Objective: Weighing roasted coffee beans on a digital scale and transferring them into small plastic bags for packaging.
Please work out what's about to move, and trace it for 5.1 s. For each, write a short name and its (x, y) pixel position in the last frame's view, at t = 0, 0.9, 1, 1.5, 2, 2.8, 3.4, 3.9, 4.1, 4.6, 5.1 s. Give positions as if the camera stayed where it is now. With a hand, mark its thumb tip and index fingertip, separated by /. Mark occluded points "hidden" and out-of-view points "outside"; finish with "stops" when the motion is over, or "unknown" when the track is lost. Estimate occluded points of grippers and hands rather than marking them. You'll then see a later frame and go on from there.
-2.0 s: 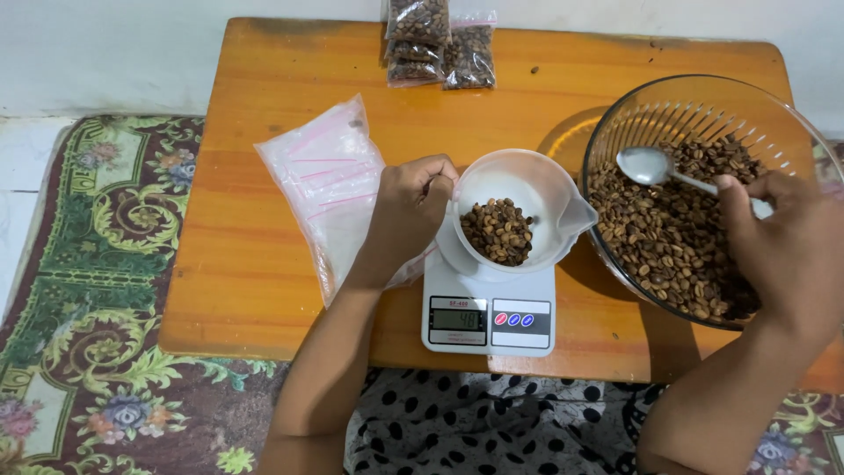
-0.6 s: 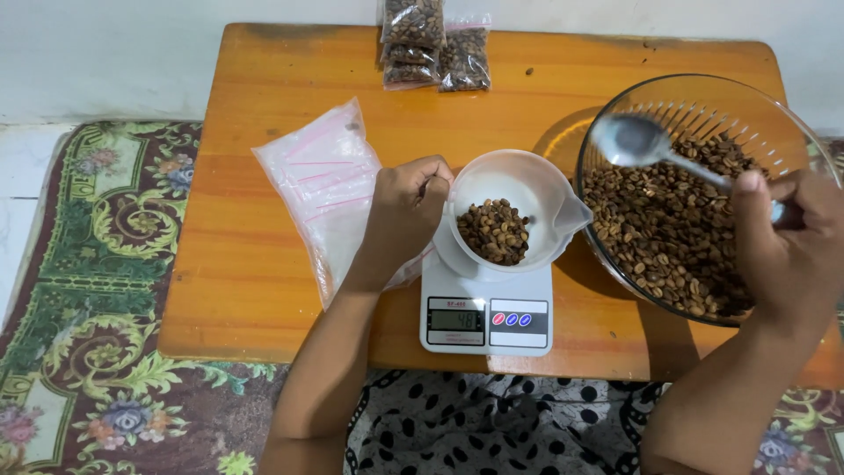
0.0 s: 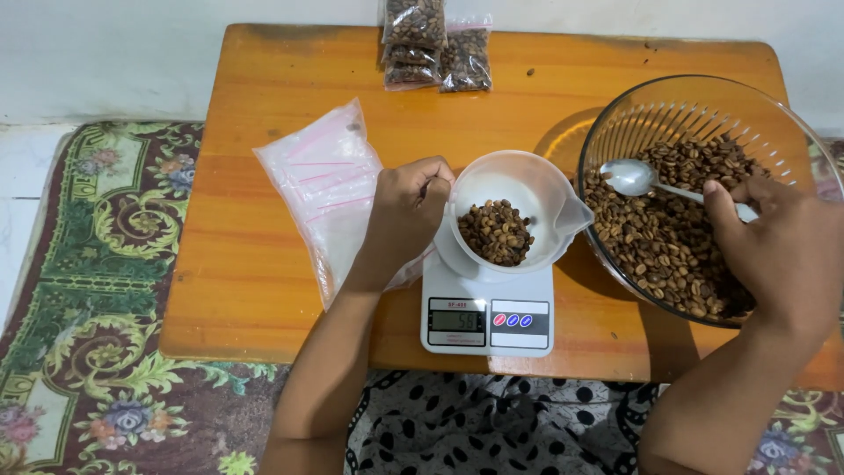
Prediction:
metal spoon: (661, 186) (673, 178) (681, 172) (688, 149) (661, 190) (681, 171) (672, 183) (659, 190) (658, 189) (678, 176) (684, 170)
right hand: (725, 185)/(746, 206) (748, 187)/(754, 214) (759, 182)/(763, 210) (761, 168)/(771, 209) (723, 192)/(748, 208) (763, 183)/(765, 217) (730, 185)/(753, 200) (719, 189)/(745, 209) (725, 190)/(743, 209) (754, 185)/(763, 209) (745, 180)/(759, 199)

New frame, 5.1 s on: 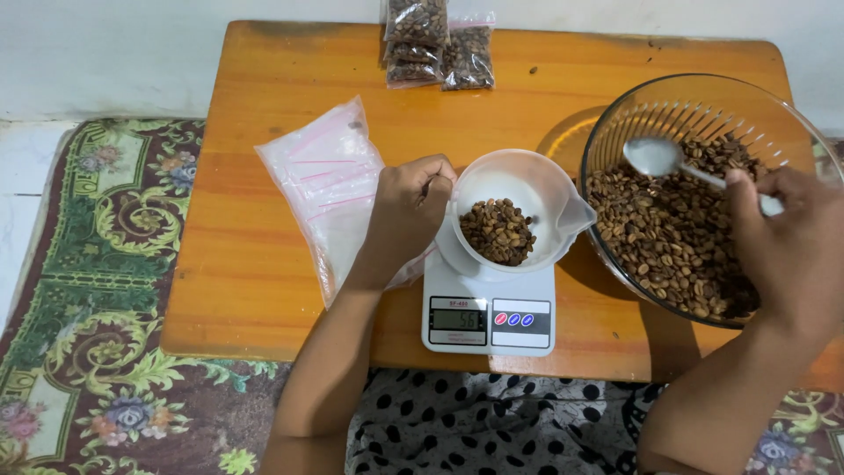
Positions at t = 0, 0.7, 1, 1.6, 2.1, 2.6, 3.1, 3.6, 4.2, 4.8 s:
metal spoon: (686, 169) (662, 184) (671, 179) (672, 157) (662, 186) (661, 186) (688, 166) (682, 145) (655, 188) (665, 183)
right hand: (746, 179)/(761, 198) (728, 187)/(749, 203) (741, 188)/(755, 214) (743, 170)/(753, 207) (716, 191)/(744, 205) (731, 187)/(751, 207) (768, 178)/(773, 206) (751, 163)/(761, 208) (713, 188)/(744, 199) (735, 189)/(756, 206)

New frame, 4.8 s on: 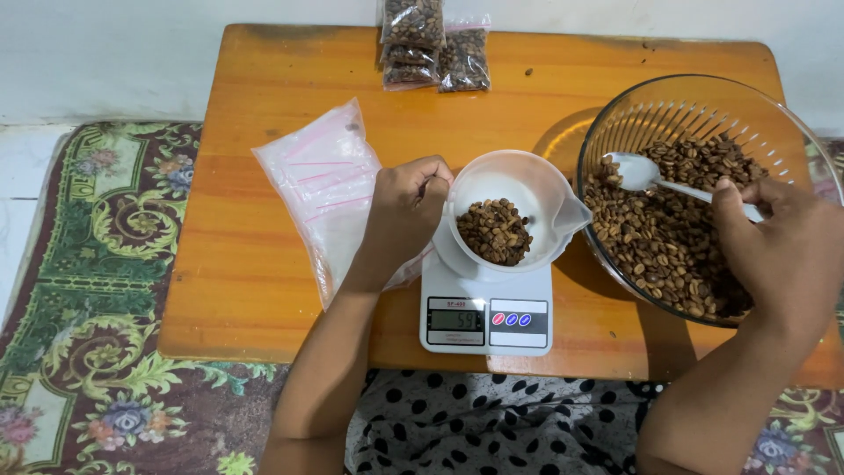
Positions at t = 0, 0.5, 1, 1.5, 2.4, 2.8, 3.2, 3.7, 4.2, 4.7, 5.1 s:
metal spoon: (665, 183) (679, 170) (688, 171) (662, 183) (669, 161) (683, 153) (670, 186) (671, 180) (660, 192) (674, 187) (672, 166)
right hand: (735, 189)/(755, 207) (756, 183)/(759, 207) (745, 179)/(759, 194) (722, 186)/(748, 202) (755, 172)/(757, 207) (747, 170)/(759, 194) (721, 187)/(749, 198) (738, 183)/(762, 199) (718, 192)/(743, 210) (742, 190)/(761, 209) (754, 182)/(756, 213)

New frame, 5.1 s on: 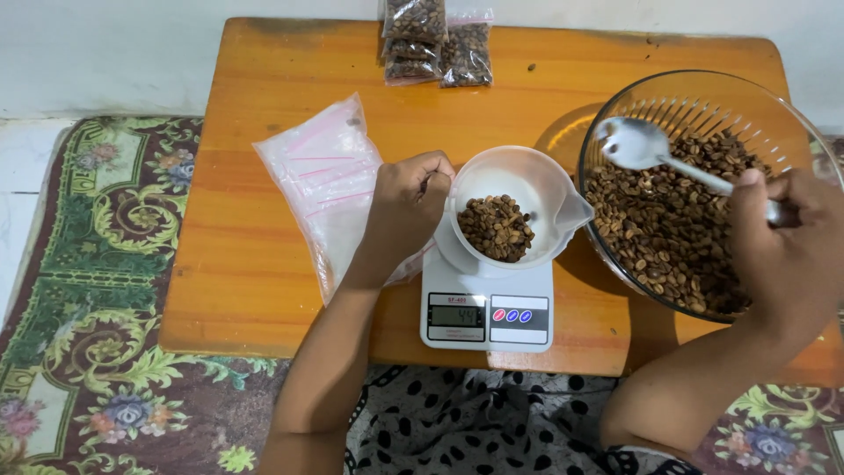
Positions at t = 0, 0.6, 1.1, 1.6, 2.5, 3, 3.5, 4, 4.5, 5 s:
metal spoon: (671, 162) (673, 180) (666, 180) (677, 159) (663, 184) (672, 182) (658, 166) (688, 180) (667, 182) (665, 186)
right hand: (752, 178)/(755, 209) (720, 185)/(753, 198) (732, 183)/(757, 197) (756, 175)/(759, 207) (716, 189)/(746, 210) (739, 187)/(764, 201) stops

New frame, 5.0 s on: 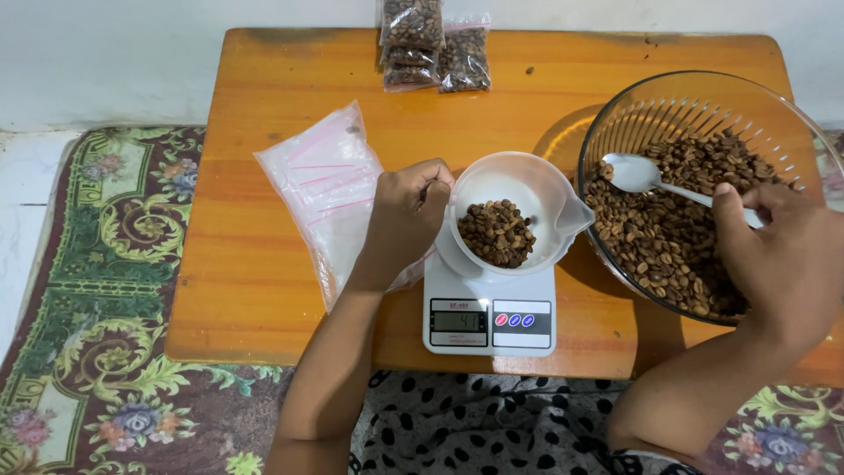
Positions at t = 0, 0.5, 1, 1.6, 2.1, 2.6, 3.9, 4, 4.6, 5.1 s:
metal spoon: (665, 186) (662, 167) (659, 183) (657, 191) (661, 173) (670, 186) (640, 176) (653, 161) (660, 185) (659, 185)
right hand: (734, 189)/(758, 206) (743, 184)/(751, 227) (710, 192)/(737, 209) (727, 191)/(748, 212) (741, 189)/(756, 232) (719, 191)/(745, 209) (720, 191)/(734, 225) (728, 180)/(740, 213) (718, 192)/(741, 212) (732, 189)/(756, 205)

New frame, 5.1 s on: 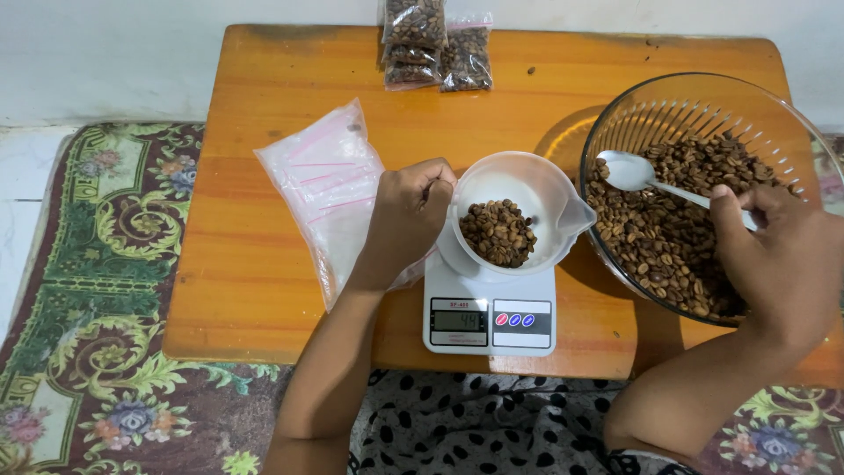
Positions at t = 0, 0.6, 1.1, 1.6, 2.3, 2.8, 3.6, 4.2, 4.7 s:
metal spoon: (659, 186) (674, 160) (659, 188) (666, 185) (683, 165) (659, 186) (677, 174) (684, 177) (665, 184)

